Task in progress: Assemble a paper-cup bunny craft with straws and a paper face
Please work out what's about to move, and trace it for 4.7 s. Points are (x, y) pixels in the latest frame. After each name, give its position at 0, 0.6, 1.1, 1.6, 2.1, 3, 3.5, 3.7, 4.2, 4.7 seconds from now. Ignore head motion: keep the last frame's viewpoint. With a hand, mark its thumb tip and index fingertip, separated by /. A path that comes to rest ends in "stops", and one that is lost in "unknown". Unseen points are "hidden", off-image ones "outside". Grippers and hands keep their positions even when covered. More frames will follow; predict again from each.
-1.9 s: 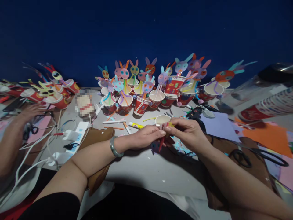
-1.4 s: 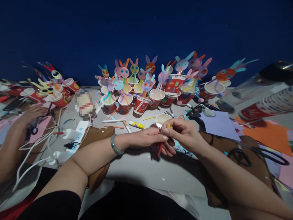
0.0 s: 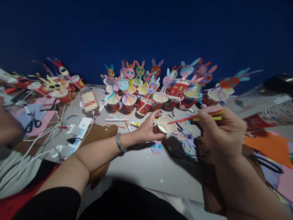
red straw: (178, 129) (184, 127) (178, 132) (177, 133) (175, 136) (175, 130) (177, 129) (177, 129) hidden hidden
yellow straw: (188, 133) (203, 131) (197, 142) (195, 141) (188, 144) (183, 134) (183, 134) hidden hidden hidden
left hand: (166, 136)/(161, 110) (167, 136)/(164, 117) (169, 141)/(164, 116) (169, 142)/(164, 116) (170, 144)/(166, 119) (170, 147)/(167, 123) (170, 145)/(170, 124) (170, 146)/(171, 123) (170, 143)/(170, 123) (172, 147)/(171, 124)

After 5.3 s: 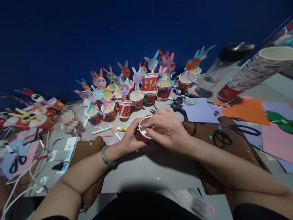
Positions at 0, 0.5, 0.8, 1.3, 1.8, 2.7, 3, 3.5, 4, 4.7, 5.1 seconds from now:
red paper cup: (146, 130) (146, 130) (146, 128) (139, 118) (141, 117) (138, 124) (139, 125) (139, 127) (138, 125) (135, 126) (135, 127)
yellow straw: hidden hidden hidden (146, 116) (147, 117) (135, 124) (140, 123) hidden hidden hidden hidden
left hand: (153, 142)/(148, 119) (151, 141)/(150, 118) (151, 140)/(150, 119) (146, 130)/(141, 115) (140, 128)/(127, 102) (140, 125)/(142, 124) (139, 125)/(141, 126) (138, 125)/(140, 129) (140, 124)/(142, 126) stops
right hand: (146, 127)/(144, 129) (145, 125)/(144, 127) (145, 124)/(144, 123) (138, 130)/(140, 108) (144, 123)/(142, 111) (139, 131)/(132, 119) (138, 132)/(131, 119) (138, 134)/(130, 121) (139, 132)/(132, 121) (141, 123)/(135, 124) (141, 123)/(137, 124)

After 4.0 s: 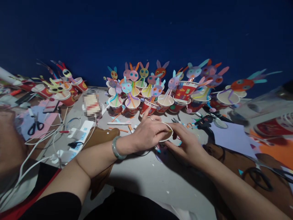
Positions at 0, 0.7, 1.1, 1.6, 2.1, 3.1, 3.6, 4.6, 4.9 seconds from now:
yellow straw: hidden hidden hidden hidden hidden (158, 135) (157, 133) (157, 132) (171, 128)
left hand: (169, 132)/(169, 135) (167, 132)/(167, 134) (166, 131)/(167, 133) (166, 132)/(167, 135) (167, 133)/(168, 136) (169, 136)/(173, 131) (168, 133)/(170, 134) (170, 135)/(170, 130) (158, 114)/(165, 111)
right hand: (164, 140)/(161, 127) (171, 132)/(165, 130) (172, 132)/(168, 131) (172, 133)/(171, 135) (171, 133)/(173, 136) (173, 133)/(175, 136) (173, 134)/(175, 138) (171, 134)/(173, 137) (179, 127)/(182, 128)

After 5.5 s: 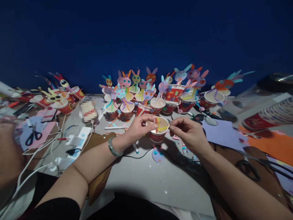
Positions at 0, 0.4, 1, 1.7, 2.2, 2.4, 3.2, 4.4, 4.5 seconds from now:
red paper cup: (158, 130) (157, 133) (157, 131) (159, 124) (163, 134) (164, 136) (158, 144) (160, 142) (160, 142)
red straw: (156, 124) (156, 124) (155, 122) (160, 119) (164, 131) (165, 132) (159, 140) (160, 135) (160, 134)
yellow straw: (160, 127) (158, 126) (157, 125) (163, 123) (168, 135) (169, 136) (163, 140) (164, 138) (164, 137)
left hand: (159, 125)/(158, 122) (160, 123)/(155, 127) (159, 121)/(157, 121) (167, 135)/(164, 121) (169, 150)/(165, 128) (170, 152)/(166, 128) (165, 137)/(163, 131) (166, 149)/(165, 119) (167, 148)/(163, 119)
right hand: (167, 126)/(171, 127) (167, 128)/(170, 129) (167, 127)/(169, 125) (170, 123)/(174, 124) (169, 128)/(170, 127) (170, 126)/(170, 127) (161, 130)/(165, 132) (161, 128)/(163, 128) (161, 127)/(164, 128)

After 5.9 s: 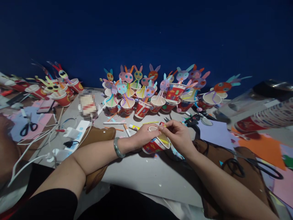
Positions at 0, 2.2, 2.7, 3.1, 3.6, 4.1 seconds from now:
red paper cup: (156, 143) (131, 103) (143, 116) (150, 128) (152, 133) (152, 136)
red straw: (157, 134) (123, 87) (139, 101) (151, 112) (154, 118) (156, 125)
yellow straw: (163, 139) (126, 89) (142, 104) (153, 122) (157, 127) (157, 132)
yellow glue stick: (135, 128) (135, 128) (135, 128) (148, 123) (177, 113) (157, 125)
left hand: (163, 132)/(162, 133) (126, 89)/(128, 90) (142, 103)/(143, 102) (154, 116)/(155, 115) (156, 121)/(156, 121) (156, 123)/(157, 124)
right hand: (159, 127)/(163, 129) (241, 179)/(243, 162) (155, 147)/(153, 140) unknown

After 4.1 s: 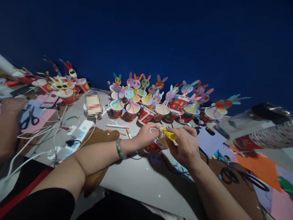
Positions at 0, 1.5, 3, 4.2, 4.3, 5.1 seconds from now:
red straw: (160, 133) (163, 132) (164, 132) (160, 129) (161, 128) (158, 124)
yellow glue stick: (169, 134) (178, 130) (182, 131) (184, 130) (186, 129) hidden
right hand: (167, 135)/(165, 131) (172, 131)/(175, 129) (172, 131)/(176, 130) (173, 129)/(177, 128) (175, 127)/(177, 126) (170, 153)/(167, 141)

